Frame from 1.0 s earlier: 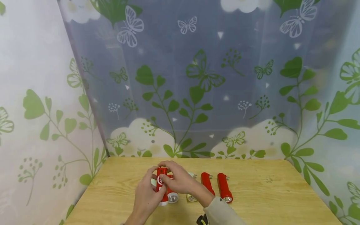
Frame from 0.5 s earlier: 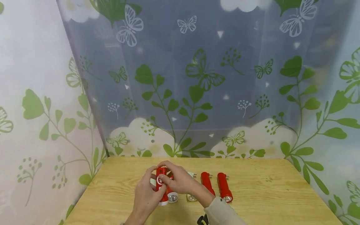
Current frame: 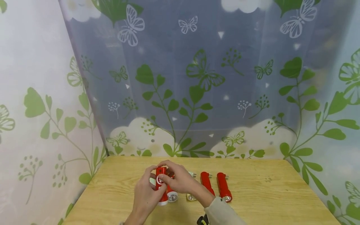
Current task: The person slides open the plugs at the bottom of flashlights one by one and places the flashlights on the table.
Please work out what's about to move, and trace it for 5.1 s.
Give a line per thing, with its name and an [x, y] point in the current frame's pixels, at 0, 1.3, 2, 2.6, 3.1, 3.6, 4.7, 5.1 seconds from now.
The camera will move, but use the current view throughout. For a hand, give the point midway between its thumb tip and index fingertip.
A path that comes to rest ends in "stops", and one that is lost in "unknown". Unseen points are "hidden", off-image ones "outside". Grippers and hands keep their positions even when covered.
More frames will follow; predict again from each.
red flashlight with white logo and rim: [162, 185] [161, 186] [162, 187] [160, 187] [157, 185] [148, 181] [135, 181] [133, 182]
left hand: [163, 172] [163, 172] [164, 172] [163, 172] [160, 170] [150, 167] [138, 169] [136, 171]
right hand: [159, 169] [160, 169] [162, 170] [161, 170] [162, 165] [161, 175] [141, 198] [137, 200]

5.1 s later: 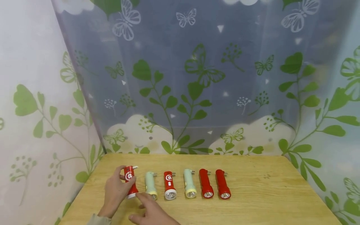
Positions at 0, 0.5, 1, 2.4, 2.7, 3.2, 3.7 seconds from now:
right hand: [136, 199] [132, 201] [131, 200] [131, 198] [131, 197] [132, 196] [141, 187]

